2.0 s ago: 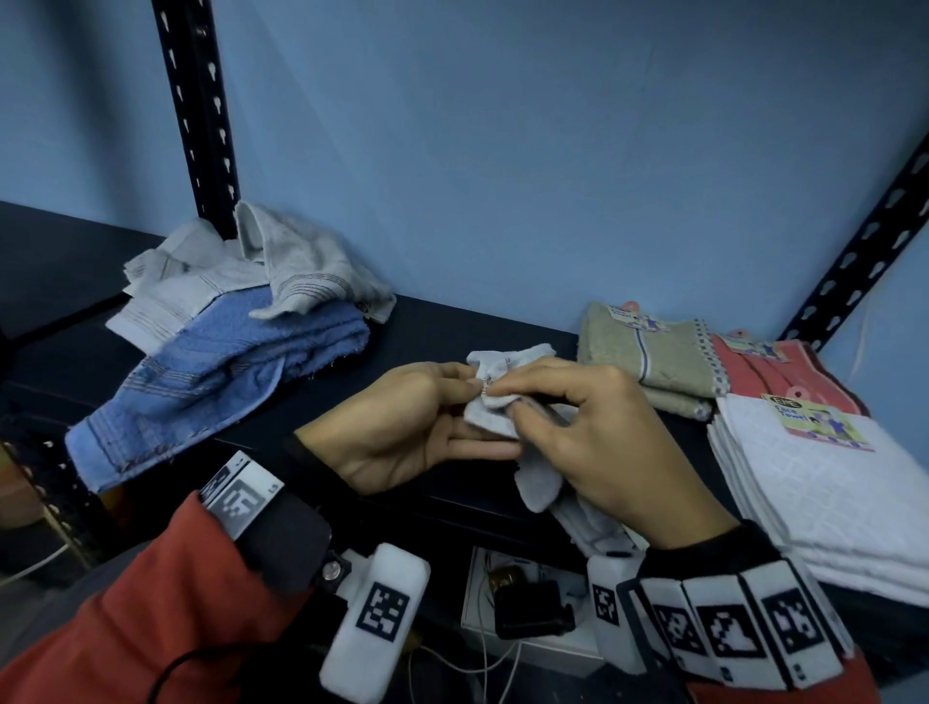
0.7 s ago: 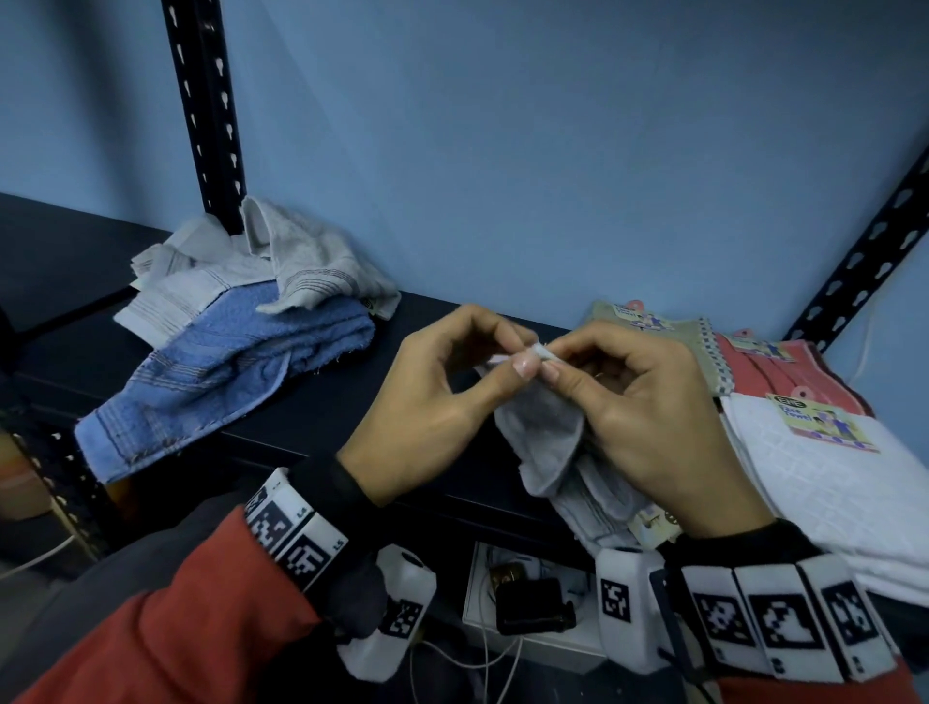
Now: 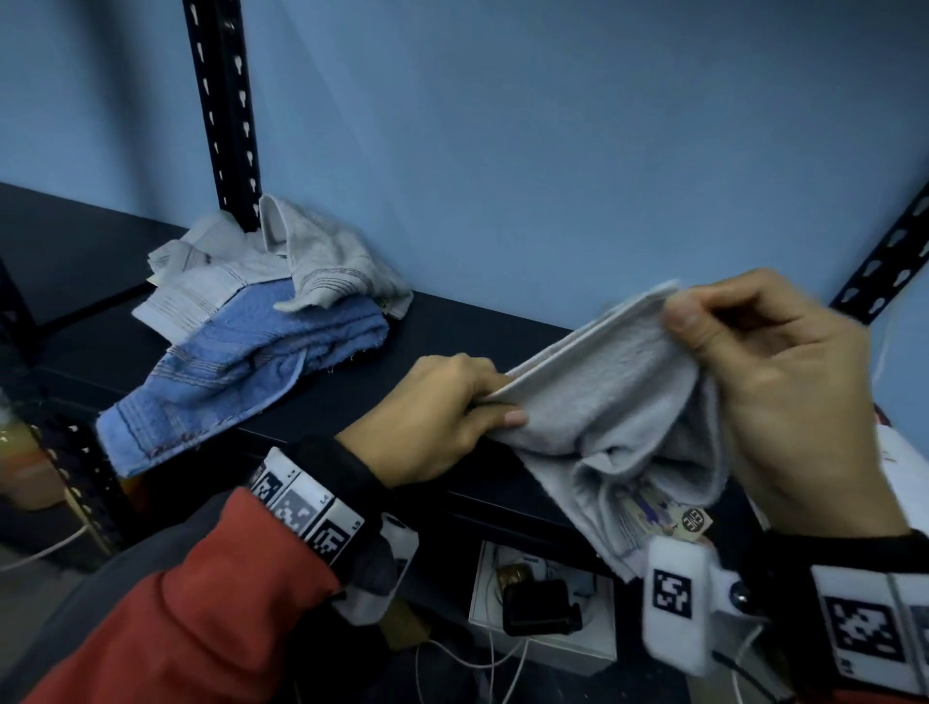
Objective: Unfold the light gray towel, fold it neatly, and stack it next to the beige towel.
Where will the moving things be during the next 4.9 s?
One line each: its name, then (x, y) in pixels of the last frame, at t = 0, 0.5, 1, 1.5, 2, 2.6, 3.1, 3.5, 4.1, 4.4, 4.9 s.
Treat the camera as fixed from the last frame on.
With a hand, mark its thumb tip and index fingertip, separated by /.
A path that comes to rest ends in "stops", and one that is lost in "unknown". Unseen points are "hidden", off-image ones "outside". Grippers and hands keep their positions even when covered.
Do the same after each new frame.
light gray striped towel: (624, 421) (613, 427) (612, 413) (569, 423) (545, 406) (496, 374) (573, 431) (605, 425) (648, 398) (617, 420) (629, 427)
left hand: (525, 416)/(488, 429) (520, 402)/(494, 371) (464, 362)/(429, 384) (590, 345)/(584, 302) (580, 277)/(582, 260) (418, 188)/(417, 169) (640, 306)/(611, 291) (636, 342)/(622, 308) (465, 330)/(464, 355) (451, 339)/(458, 338) (491, 331)/(479, 347)
right hand: (667, 306)/(687, 311) (677, 310)/(692, 317) (708, 284)/(721, 285) (615, 313)/(632, 302) (589, 355)/(607, 366) (652, 436)/(638, 447) (623, 326)/(617, 303) (711, 301)/(707, 284) (851, 277)/(850, 272) (756, 330)/(761, 325) (749, 337)/(756, 343)

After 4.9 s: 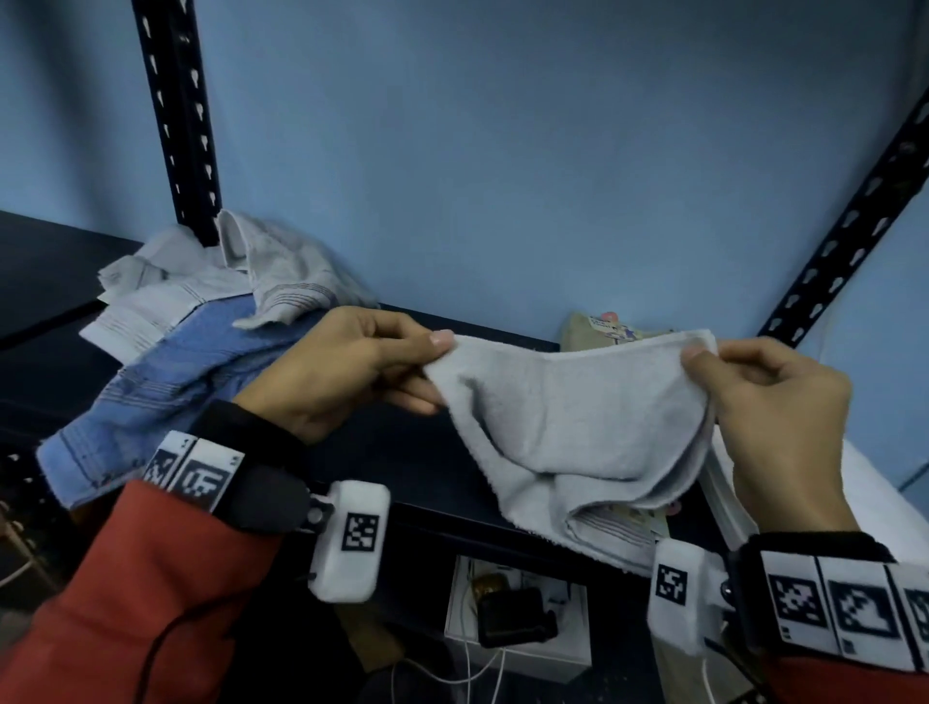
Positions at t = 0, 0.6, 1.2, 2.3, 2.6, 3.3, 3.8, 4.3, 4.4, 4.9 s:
light gray striped towel: (588, 435) (543, 483) (549, 476) (507, 455) (505, 457) (498, 456) (426, 358) (480, 430) (490, 447) (470, 466)
left hand: (452, 345)/(440, 361) (503, 373)/(511, 365) (519, 380)/(551, 367) (515, 327)/(536, 315) (520, 331)/(529, 309) (509, 333)/(515, 305) (335, 220)/(340, 203) (320, 280)/(329, 274) (345, 316)/(352, 316) (360, 410)/(387, 394)
right hand: (697, 345)/(704, 351) (519, 400)/(540, 402) (532, 394)/(547, 398) (515, 362)/(521, 353) (513, 362)/(516, 353) (487, 382)/(495, 389) (514, 459)/(539, 480) (632, 418)/(633, 404) (628, 425)/(632, 415) (570, 470)/(573, 436)

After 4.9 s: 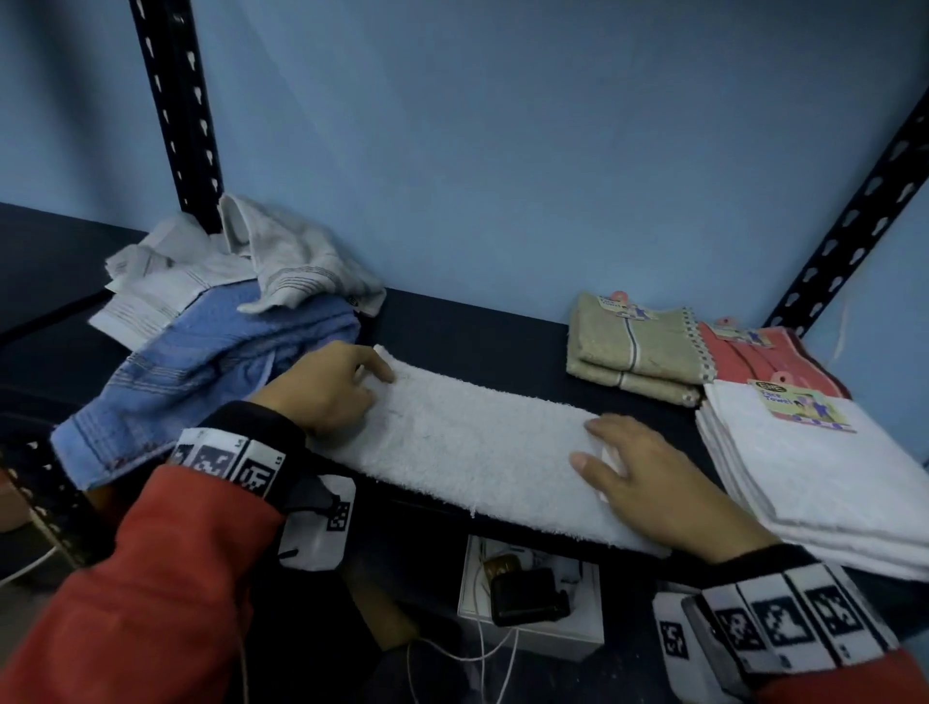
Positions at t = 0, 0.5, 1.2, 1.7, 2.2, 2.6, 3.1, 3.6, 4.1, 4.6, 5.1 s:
light gray striped towel: (479, 447) (449, 423) (443, 420) (472, 432) (434, 444) (418, 431) (456, 406) (472, 394) (470, 397) (479, 399) (480, 395)
left hand: (367, 392)/(394, 377) (580, 453)/(596, 422) (585, 461)/(581, 418) (406, 396)/(396, 359) (351, 390)/(331, 372) (343, 407)/(306, 411) (399, 425)/(340, 440) (436, 428)/(394, 421) (423, 441)/(391, 438) (415, 510)/(427, 458) (430, 443)/(430, 432)
right hand: (580, 450)/(583, 416) (596, 432)/(603, 378) (593, 431)/(586, 389) (586, 432)/(573, 397) (523, 459)/(538, 448) (482, 437)/(500, 413) (521, 413)/(542, 391) (496, 463)/(504, 428) (515, 481)/(499, 461) (543, 475)/(550, 479) (559, 486)/(560, 483)

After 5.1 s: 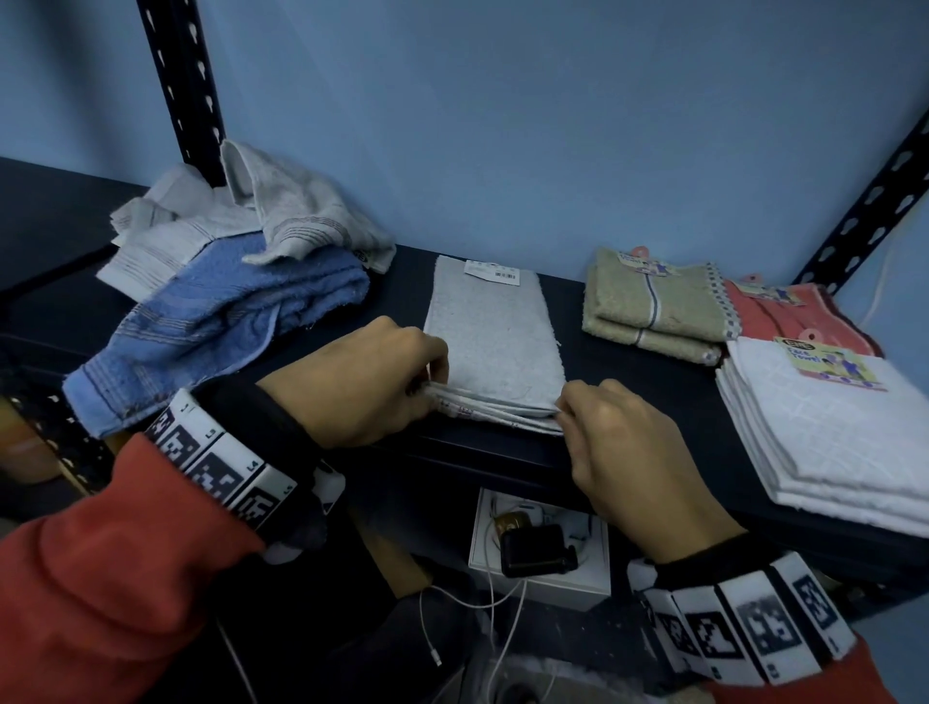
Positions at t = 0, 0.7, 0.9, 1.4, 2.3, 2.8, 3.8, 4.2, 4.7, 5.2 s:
light gray striped towel: (493, 348) (494, 345) (500, 357) (471, 415) (493, 391) (492, 392) (507, 376) (512, 306) (502, 354) (508, 384)
left hand: (442, 396)/(443, 385) (432, 287)/(419, 316) (432, 246)/(416, 286) (431, 363)/(428, 365) (437, 357)/(439, 349) (489, 369)/(486, 330) (519, 456)/(540, 388) (504, 316)/(505, 277) (464, 296)/(455, 294) (506, 365)/(497, 350)
right hand: (573, 441)/(575, 437) (528, 398)/(523, 368) (573, 365)/(553, 347) (541, 429)/(528, 418) (545, 387)/(547, 350) (510, 370)/(519, 336) (585, 414)/(557, 340) (562, 370)/(569, 359) (574, 386)/(563, 358) (520, 380)/(527, 360)

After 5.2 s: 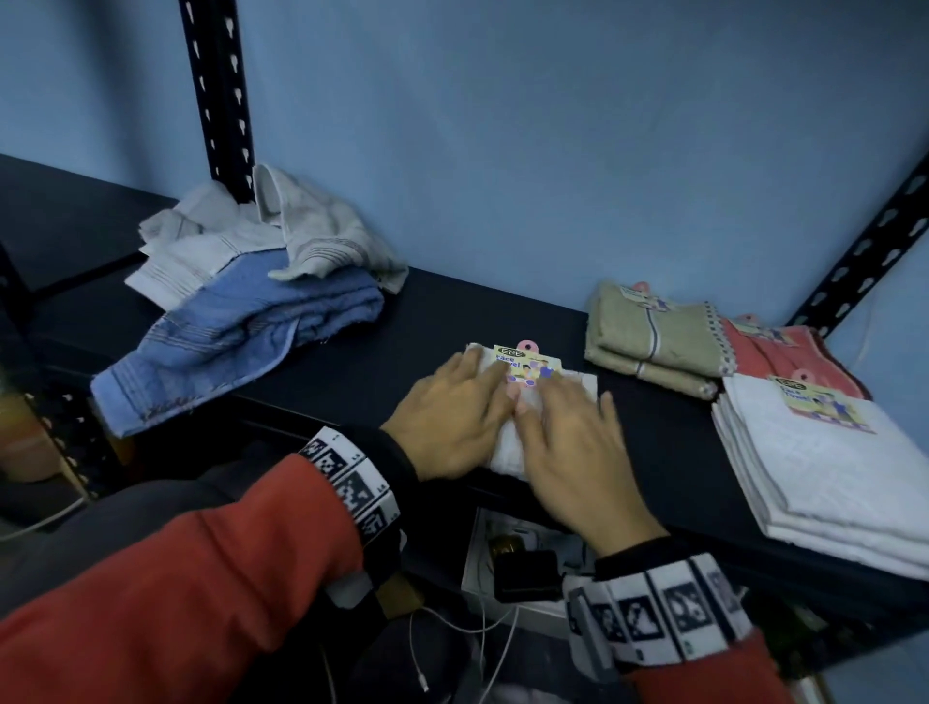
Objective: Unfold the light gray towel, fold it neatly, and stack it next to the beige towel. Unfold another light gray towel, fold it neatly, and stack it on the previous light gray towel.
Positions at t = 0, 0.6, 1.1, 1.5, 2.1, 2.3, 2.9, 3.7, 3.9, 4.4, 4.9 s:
light gray striped towel: (517, 406) (614, 423) (682, 424) (699, 420) (728, 438) stops
second light gray striped towel: (325, 229) (325, 229) (325, 229) (325, 229) (325, 229) (325, 229) (422, 253) (545, 342) (549, 351) (550, 401) (531, 382)
left hand: (513, 388)/(503, 374) (467, 389)/(447, 353) (468, 393)/(450, 355) (466, 394)/(451, 356) (467, 412)/(456, 370) (450, 371)/(444, 350) (446, 218)/(446, 231) (543, 351)/(538, 357) (566, 365)/(558, 369) (559, 327)/(554, 340) (526, 299)/(514, 317)
right hand: (526, 403)/(532, 385) (638, 421)/(649, 419) (607, 433)/(624, 431) (612, 430)/(629, 429) (503, 431)/(507, 419) (503, 431)/(507, 426) (506, 429)/(506, 421) (541, 366)/(560, 340) (584, 341)/(561, 364) (565, 363)/(565, 356) (569, 362)/(578, 314)

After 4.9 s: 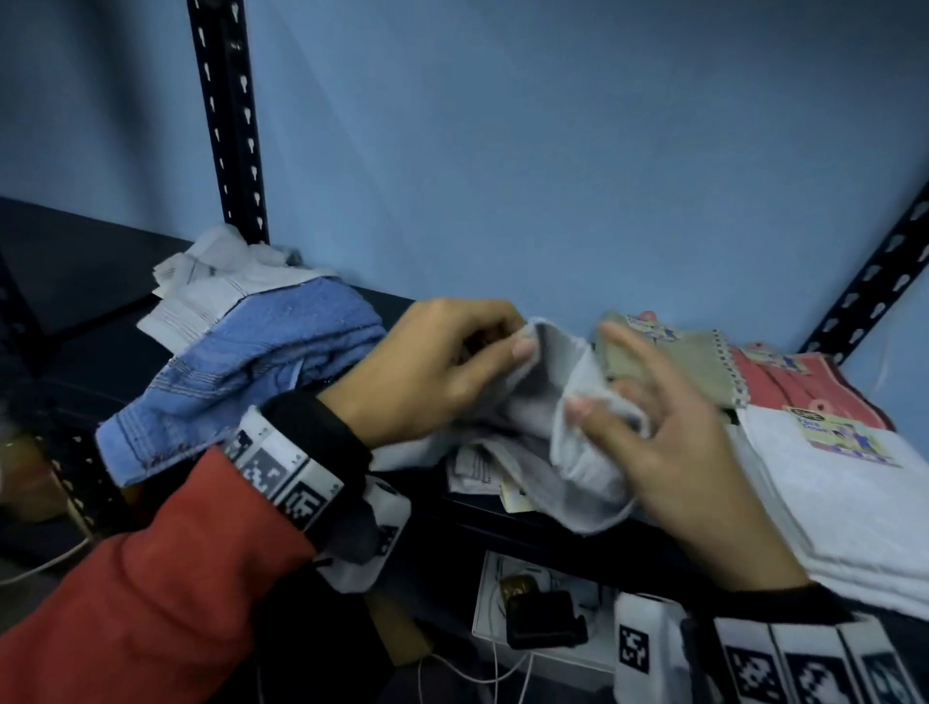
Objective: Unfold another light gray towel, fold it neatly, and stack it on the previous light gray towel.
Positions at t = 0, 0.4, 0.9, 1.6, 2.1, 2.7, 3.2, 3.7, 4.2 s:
second light gray striped towel: (537, 421) (554, 401) (547, 400) (510, 367) (499, 373) (507, 383) (495, 407) (510, 437) (527, 440)
left hand: (529, 340)/(517, 357) (452, 367)/(450, 377) (447, 329)/(451, 389) (476, 371)/(510, 398) (476, 369)/(501, 429) (474, 380)/(477, 431) (452, 399)/(452, 391) (440, 382)/(435, 382) (422, 395)/(432, 367)
right hand: (575, 401)/(582, 353) (661, 308)/(656, 336) (614, 337)/(607, 352) (490, 408)/(461, 371) (524, 454)/(472, 394) (474, 440)/(464, 422) (489, 437)/(500, 449) (541, 421)/(527, 420) (600, 395)/(590, 398)

